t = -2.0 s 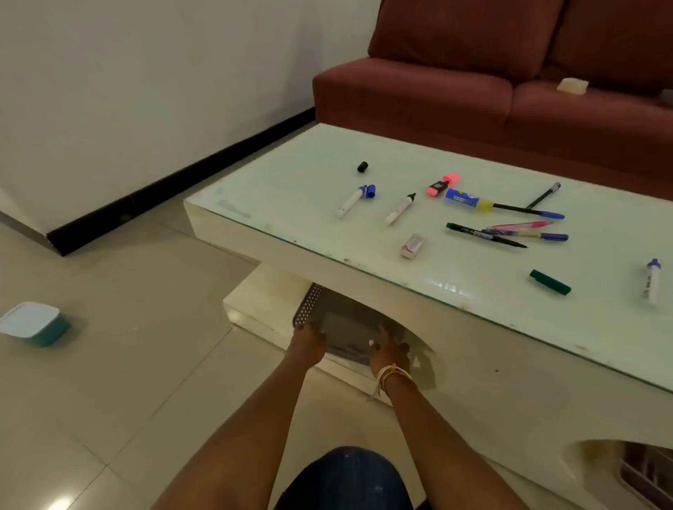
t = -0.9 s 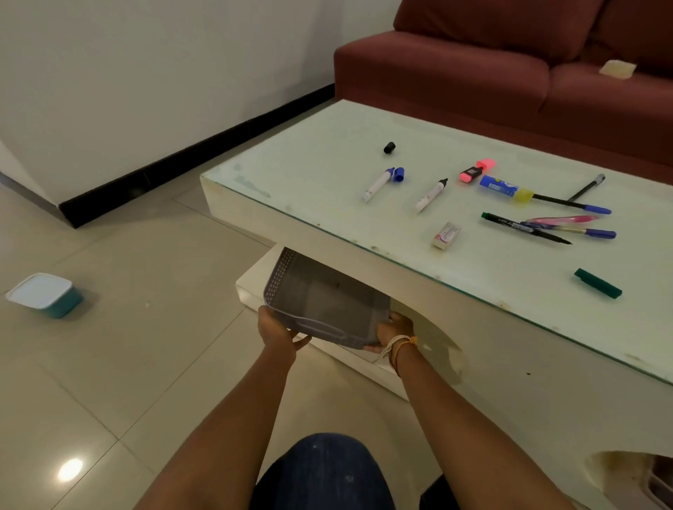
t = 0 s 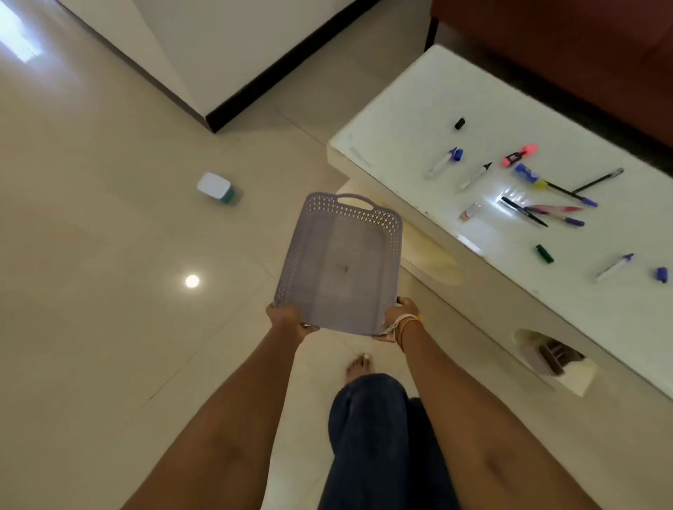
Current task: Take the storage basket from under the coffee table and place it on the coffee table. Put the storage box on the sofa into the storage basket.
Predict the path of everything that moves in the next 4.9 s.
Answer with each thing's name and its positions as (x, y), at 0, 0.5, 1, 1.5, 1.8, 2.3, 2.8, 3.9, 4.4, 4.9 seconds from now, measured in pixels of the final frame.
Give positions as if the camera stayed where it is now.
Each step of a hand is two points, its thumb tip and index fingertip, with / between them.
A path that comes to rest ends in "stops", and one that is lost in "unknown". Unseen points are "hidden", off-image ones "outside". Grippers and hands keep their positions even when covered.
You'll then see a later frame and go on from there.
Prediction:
gray perforated storage basket: (342, 263) (322, 163) (341, 61) outside outside outside (451, 72) (457, 73) stops
left hand: (302, 304)/(292, 294) (258, 214)/(233, 211) (276, 76)/(258, 77) outside outside outside (398, 35)/(404, 39) outside outside outside
right hand: (386, 318)/(387, 298) (385, 250)/(375, 232) (385, 130)/(376, 114) (443, 13)/outside outside outside/(440, 5) (428, 80)/(440, 88) outside outside outside

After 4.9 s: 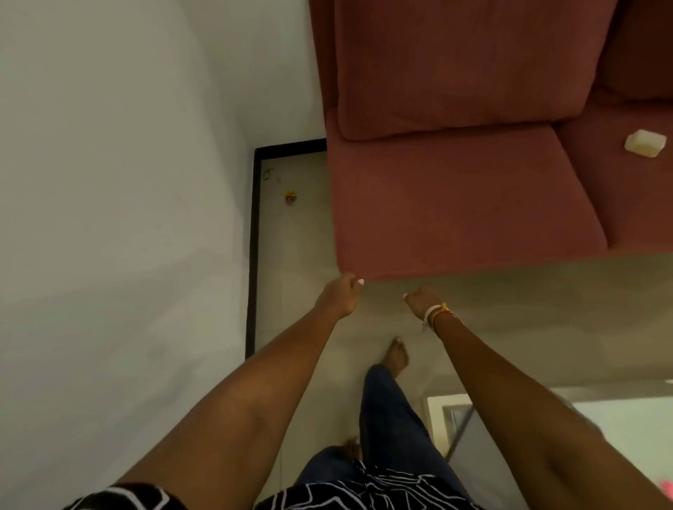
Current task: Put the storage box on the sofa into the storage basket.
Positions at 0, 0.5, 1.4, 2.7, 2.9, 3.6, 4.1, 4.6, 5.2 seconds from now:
small pink-lidded box: (645, 143) (645, 143) (645, 143) (658, 155) outside (605, 235) (580, 347) (555, 425) (561, 442)
left hand: (363, 276)/(356, 275) (444, 183)/(430, 183) (589, 148)/(566, 156) (651, 142)/(625, 140) outside/(668, 140) (600, 224)/(592, 229) (588, 335)/(581, 335) (557, 399)/(560, 393) (543, 403)/(557, 405)
right hand: (410, 290)/(410, 306) (480, 203)/(480, 212) (626, 154)/(616, 164) (671, 143)/(653, 159) outside (621, 236)/(616, 238) (588, 353)/(576, 353) (558, 427)/(545, 424) (554, 451)/(543, 455)

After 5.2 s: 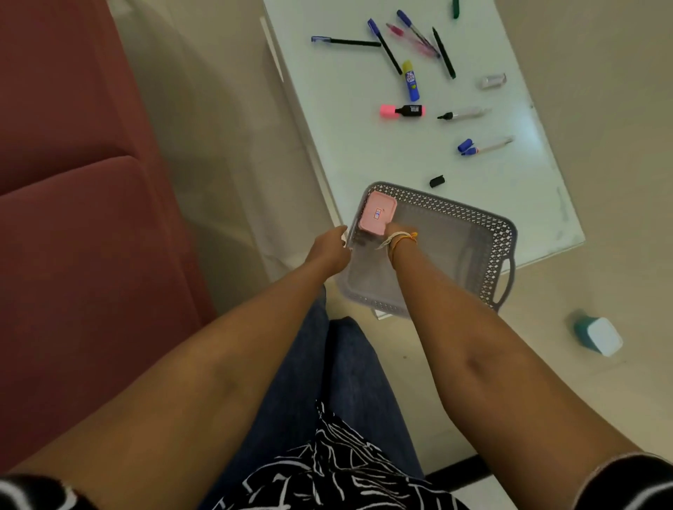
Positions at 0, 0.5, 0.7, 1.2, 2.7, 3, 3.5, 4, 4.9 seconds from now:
square blue-gray lidded box: outside outside outside outside hidden hidden outside (119, 141) (349, 259)
left hand: (347, 249)/(343, 227) (272, 237)/(264, 221) (201, 219)/(193, 213) (38, 141)/(33, 150) outside outside outside (95, 72)/(121, 83) (341, 208)/(338, 209)
right hand: (389, 225)/(394, 229) (303, 196)/(315, 213) (230, 188)/(245, 210) (65, 103)/(65, 94) unknown

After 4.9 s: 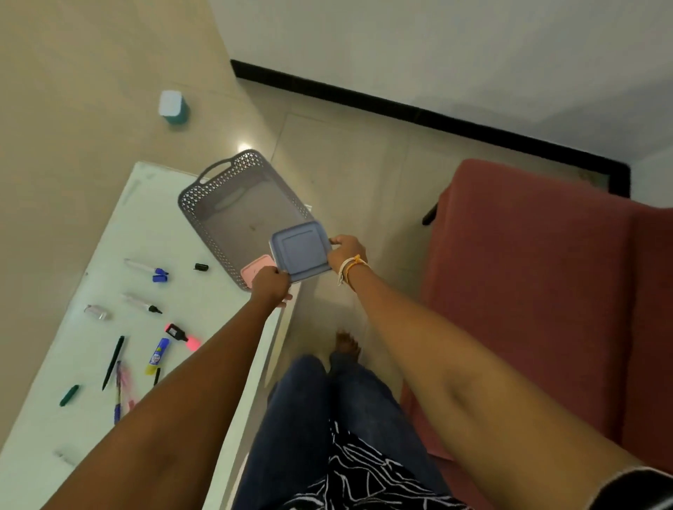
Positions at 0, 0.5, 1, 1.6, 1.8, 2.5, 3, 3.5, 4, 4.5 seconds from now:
square blue-gray lidded box: (302, 251) (283, 238) (288, 240) (296, 246) stops
teal box with white lid: (173, 106) (173, 106) (173, 106) (173, 106) (173, 106) (173, 106) (173, 106) (173, 106) (172, 103) (120, 5)
left hand: (284, 275)/(286, 279) (281, 254)/(273, 260) (269, 246)/(269, 251) (285, 156)/(287, 148) (296, 113)/(303, 112) (218, 11)/(214, 24) outside/(148, 7) (164, 75)/(166, 81) (181, 104)/(175, 110) (124, 12)/(124, 27)
right hand: (334, 255)/(330, 248) (307, 225)/(308, 219) (307, 215)/(308, 211) (332, 142)/(328, 144) (334, 100)/(330, 106) outside/(256, 4) outside (180, 66)/(181, 70) (173, 89)/(178, 95) outside

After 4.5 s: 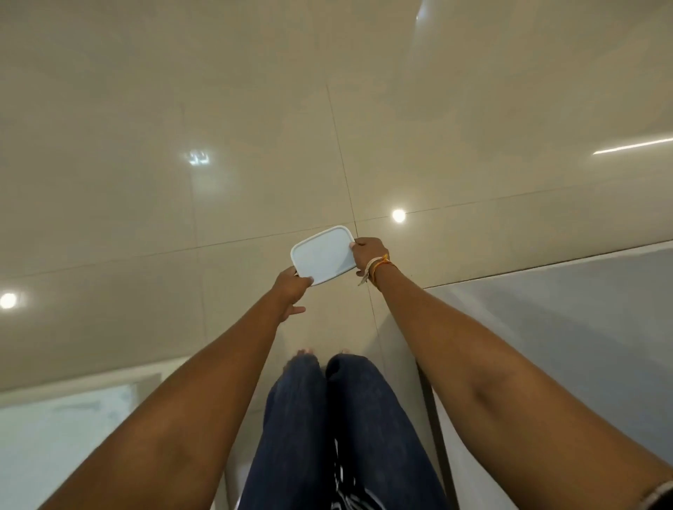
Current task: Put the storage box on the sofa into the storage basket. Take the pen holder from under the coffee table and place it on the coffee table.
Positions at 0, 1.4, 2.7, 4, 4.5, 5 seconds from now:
teal box with white lid: (324, 256) outside outside stops
left hand: (308, 280)/(301, 272) outside outside outside outside outside
right hand: (353, 247)/(350, 252) outside outside outside outside outside

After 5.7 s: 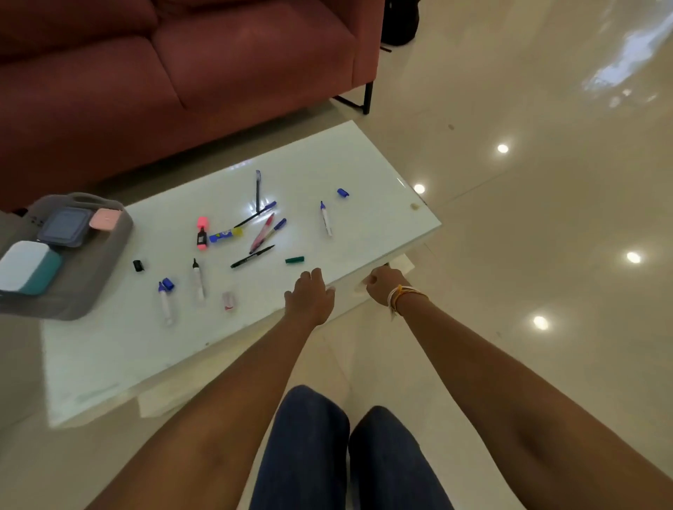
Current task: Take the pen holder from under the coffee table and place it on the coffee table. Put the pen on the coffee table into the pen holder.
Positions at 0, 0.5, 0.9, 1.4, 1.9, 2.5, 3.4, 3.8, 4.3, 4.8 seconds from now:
pink compartmented pen holder: (376, 278) (376, 278) (384, 273) (382, 289) (365, 319) (321, 336) (248, 376) (177, 369) (109, 331) (110, 321)
left hand: (331, 286)/(318, 276) (338, 289)/(332, 270) (339, 283)/(333, 269) (339, 282)/(332, 268) (339, 314)/(335, 293) (301, 332)/(303, 330) (221, 365)/(226, 363) (129, 366)/(144, 365) (112, 345)/(82, 349) (128, 332)/(93, 348)
right hand: (375, 281)/(375, 288) (373, 288)/(372, 282) (375, 288)/(376, 286) (377, 306)/(379, 304) (375, 333)/(374, 323) (336, 342)/(341, 332) (227, 350)/(227, 346) (154, 349)/(159, 351) (104, 305)/(119, 295) (144, 279)/(153, 270)

